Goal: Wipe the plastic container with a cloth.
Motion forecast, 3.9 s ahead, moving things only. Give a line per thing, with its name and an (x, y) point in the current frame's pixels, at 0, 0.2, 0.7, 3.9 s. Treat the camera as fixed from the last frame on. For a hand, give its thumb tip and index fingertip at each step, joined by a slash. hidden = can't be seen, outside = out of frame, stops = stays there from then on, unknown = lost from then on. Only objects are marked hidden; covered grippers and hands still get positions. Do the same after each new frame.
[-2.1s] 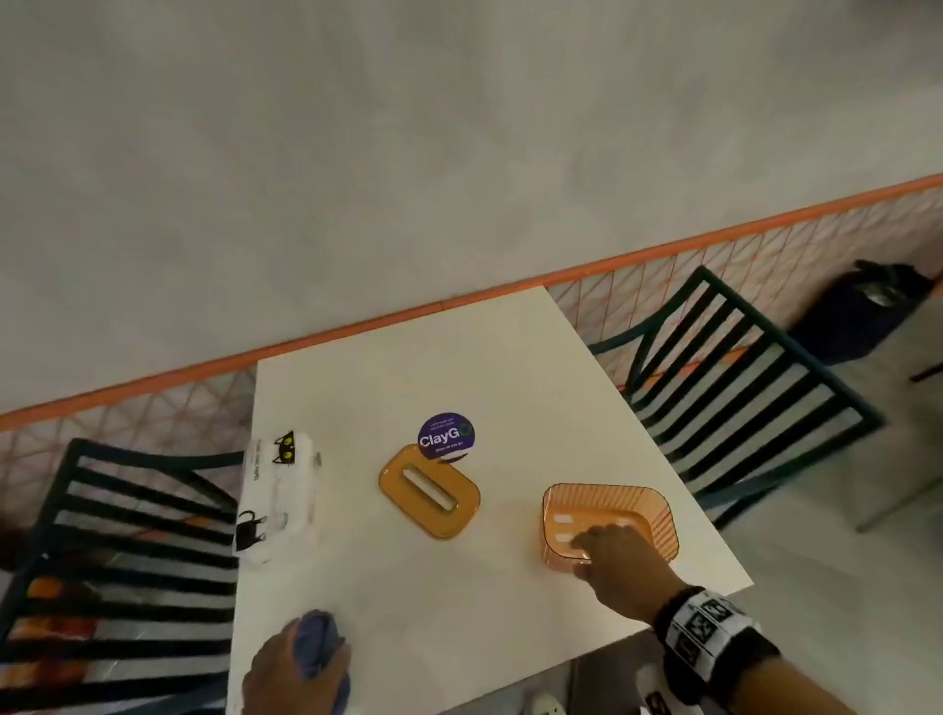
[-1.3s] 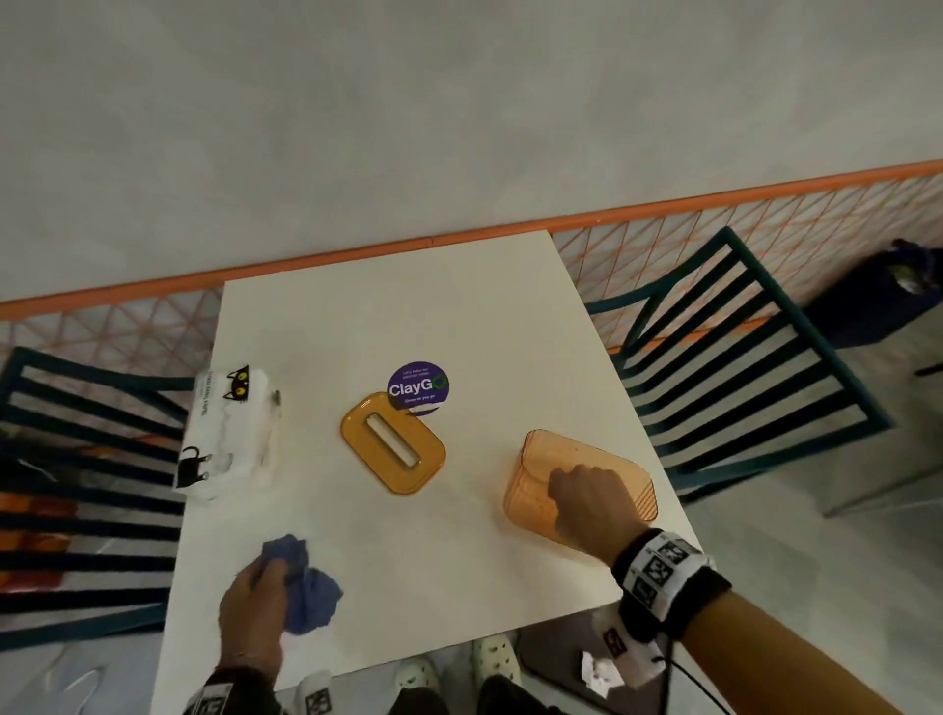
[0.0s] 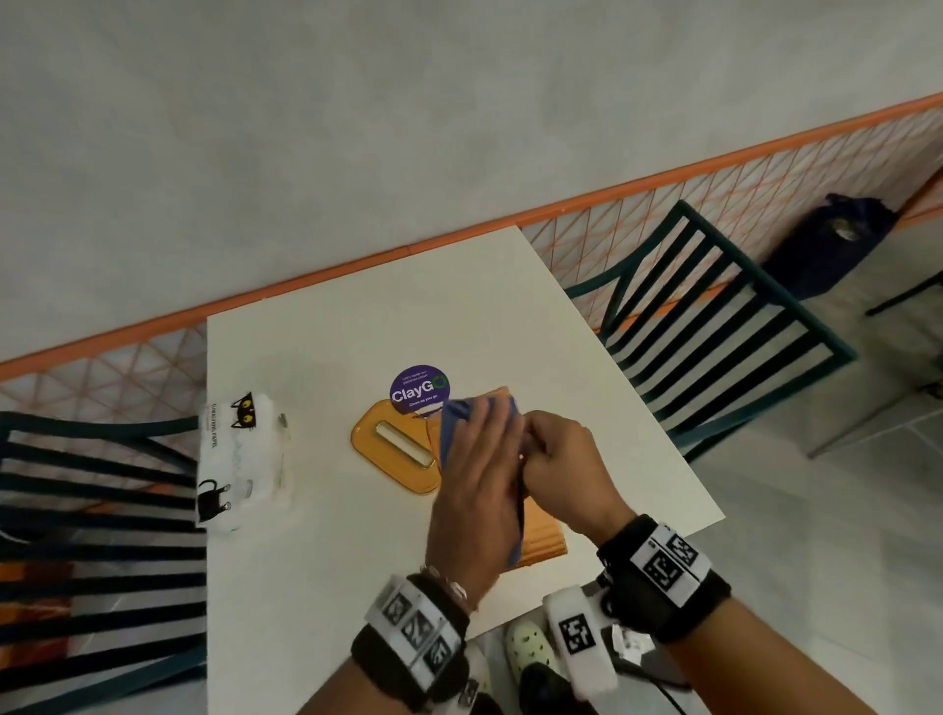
orange ribbed plastic container: (508, 484) (501, 466) (510, 397) (449, 544)
blue cloth: (463, 427) (483, 481) (464, 422) (366, 561)
left hand: (512, 466)/(513, 415) (516, 533)/(533, 483) (503, 467)/(515, 426) (390, 480)/(413, 483)
right hand: (530, 453)/(511, 455) (547, 440)/(522, 434) (561, 416)/(553, 402) (500, 566)/(490, 563)

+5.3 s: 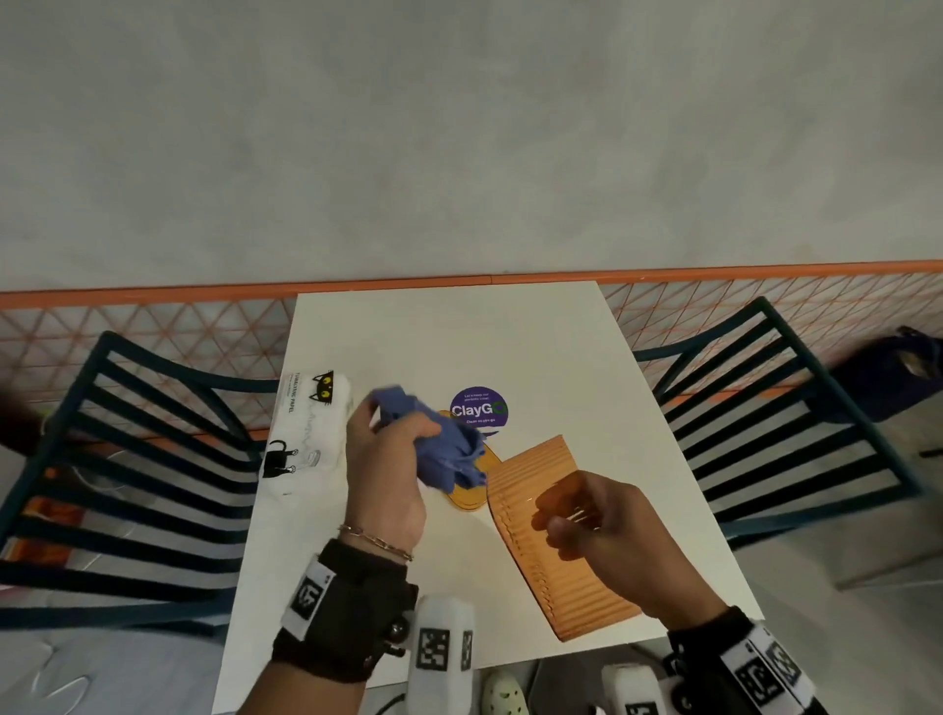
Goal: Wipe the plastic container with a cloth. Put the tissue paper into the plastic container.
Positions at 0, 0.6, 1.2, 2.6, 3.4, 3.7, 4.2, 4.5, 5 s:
orange ribbed plastic container: (560, 538) (549, 541) (557, 522) (555, 458) (517, 544) (513, 541) (472, 561) (437, 567) (414, 552)
blue cloth: (435, 439) (533, 454) (503, 418) (502, 439) (289, 591) (280, 621) stops
left hand: (431, 416)/(412, 394) (531, 434)/(544, 417) (511, 418)/(536, 424) (531, 451)/(514, 432) (315, 587)/(274, 583) (472, 531)/(437, 518) (416, 600)/(423, 560) (385, 587)/(388, 562) (336, 493)/(311, 495)
right hand: (548, 522)/(544, 512) (555, 541)/(544, 532) (592, 516)/(588, 492) (529, 486)/(520, 501) (497, 568)/(484, 565) (494, 585)/(479, 591) (531, 536)/(545, 525) (510, 549)/(519, 566) (459, 517)/(476, 512)

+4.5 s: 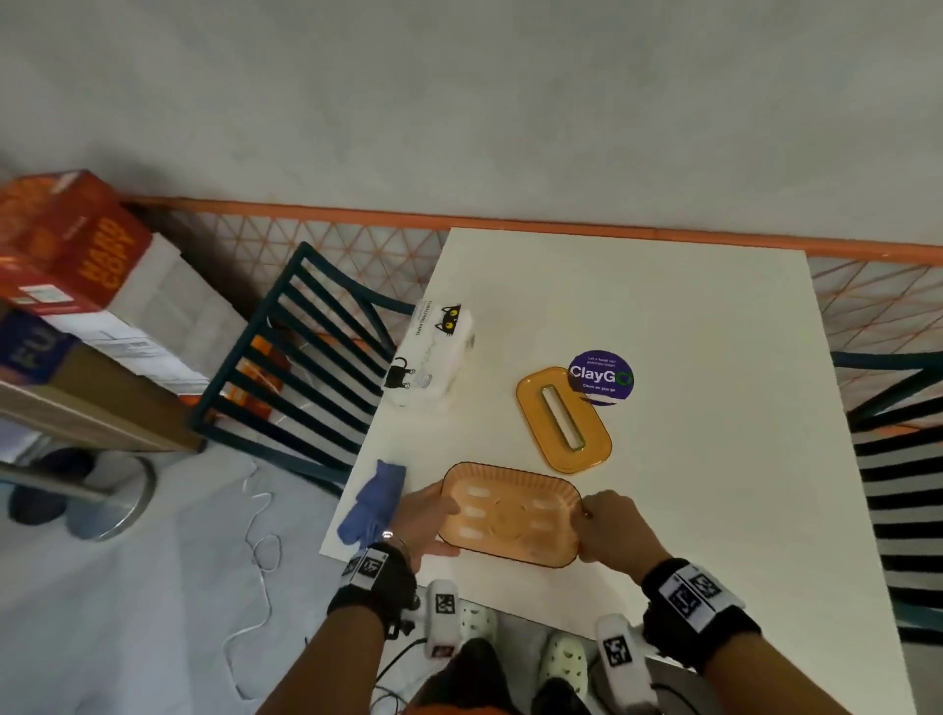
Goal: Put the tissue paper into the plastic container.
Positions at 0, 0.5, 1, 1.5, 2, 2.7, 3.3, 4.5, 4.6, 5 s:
orange ribbed plastic container: (510, 513) (497, 495) (488, 486) stops
tissue pack with cat print: (430, 351) (430, 351) (430, 355) (412, 395) (401, 398) (409, 415) (413, 401) stops
white tissue stack: hidden hidden hidden hidden hidden hidden (414, 395) (413, 400) (412, 399) (403, 376)
left hand: (457, 512)/(467, 492) (433, 416)/(416, 412) (436, 402)/(436, 365) (413, 448)/(406, 398) (344, 413)/(356, 409) (363, 438)/(366, 449) (398, 413)/(383, 396) (402, 423)/(384, 408) stops
right hand: (586, 523)/(590, 543) (542, 474)/(563, 476) (503, 432)/(501, 424) (455, 389)/(442, 349) (422, 367)/(400, 340) (392, 345)/(409, 342) (437, 375)/(438, 358) (422, 378)/(433, 354) (425, 377)/(433, 357) (436, 357)/(423, 341)

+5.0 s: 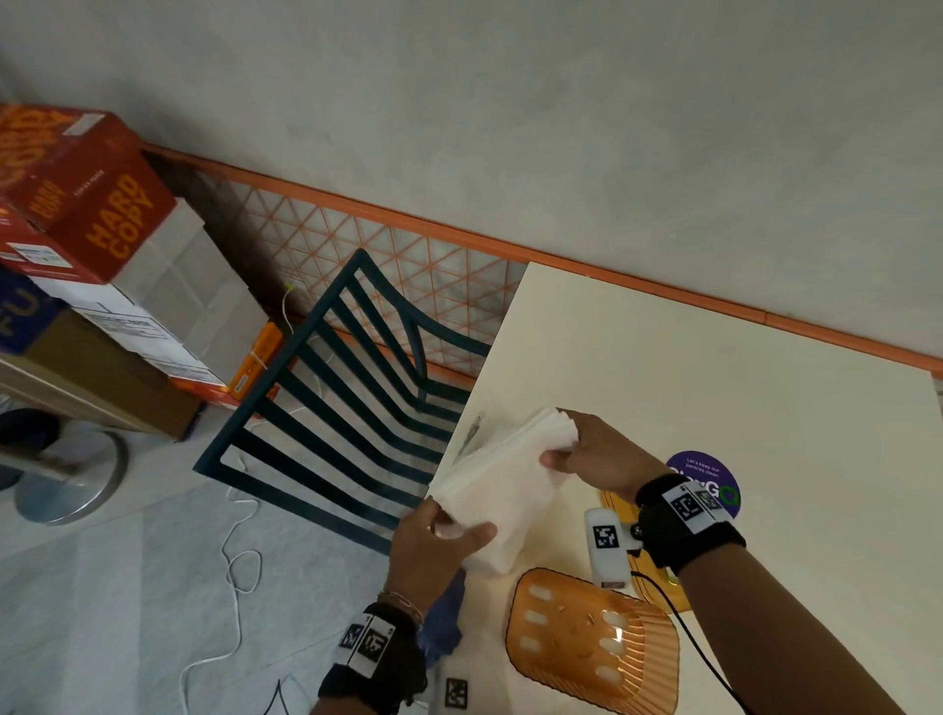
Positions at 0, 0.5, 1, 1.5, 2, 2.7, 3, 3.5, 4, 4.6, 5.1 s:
white tissue stack: (501, 475) (506, 485) (532, 488) (591, 647) (583, 636) stops
white tissue stack: hidden hidden hidden hidden hidden hidden (519, 495) (510, 495) (521, 495) (482, 495) (503, 494)
left hand: (491, 530)/(460, 500) (488, 526)/(474, 488) (504, 504)/(485, 461) (565, 643)/(544, 597) (570, 628)/(534, 556) (539, 640)/(570, 611) (519, 521)/(502, 487) (512, 527)/(469, 491) (500, 520)/(486, 494) (455, 527)/(440, 475) (464, 504)/(457, 466)
right hand: (546, 458)/(531, 434) (522, 518)/(523, 463) (565, 494)/(557, 461) (643, 683)/(633, 667) (631, 648)/(637, 617) (628, 656)/(603, 625) (651, 609)/(647, 589) (646, 611)/(638, 603) (601, 567)/(619, 509) (510, 529)/(511, 479) (539, 510)/(548, 485)

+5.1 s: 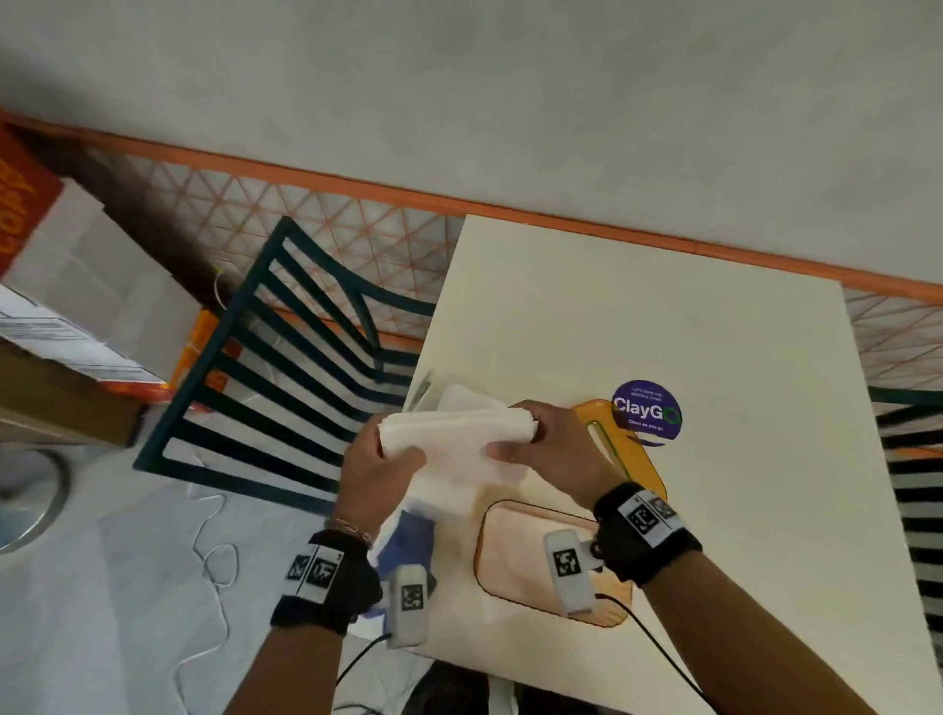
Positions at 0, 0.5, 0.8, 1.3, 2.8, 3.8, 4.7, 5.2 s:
white tissue stack: (457, 442) (558, 560) (550, 560) (561, 559) (549, 562) stops
white tissue stack: hidden hidden hidden hidden (478, 443) (450, 447) (557, 485) (562, 494)
left hand: (420, 457)/(408, 422) (523, 553)/(511, 528) (516, 552)/(507, 523) (531, 547)/(546, 512) (464, 460)/(448, 443) (418, 478)/(415, 437) (509, 462)/(517, 442) (525, 497)/(535, 481)
right hand: (492, 452)/(499, 427) (596, 568)/(602, 550) (597, 555)/(600, 538) (616, 567)/(598, 524) (564, 488)/(571, 448) (473, 471)/(481, 427) (583, 494)/(582, 452) (617, 507)/(634, 401)

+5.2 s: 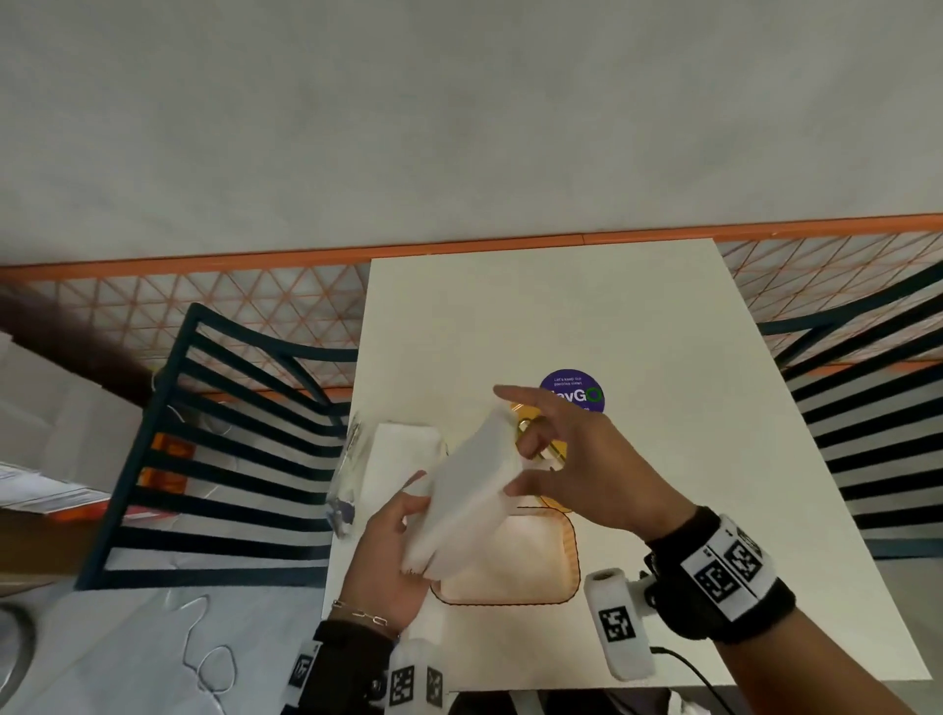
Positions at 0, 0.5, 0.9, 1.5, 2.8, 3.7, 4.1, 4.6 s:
white tissue stack: (466, 494) (420, 527) (412, 494) (379, 445) (380, 467) (505, 558) stops
left hand: (440, 506)/(450, 489) (400, 519)/(408, 533) (334, 500)/(378, 494) (352, 456)/(345, 449) (373, 494)/(351, 464) (469, 544)/(446, 520) (478, 540)/(449, 514) (468, 565)/(492, 529)
right hand: (507, 491)/(499, 392) (443, 496)/(443, 458) (404, 429)/(423, 444) (404, 459)/(407, 432) (401, 481)/(398, 458) (535, 544)/(546, 529) (535, 545)/(552, 522) (549, 558)/(521, 535)

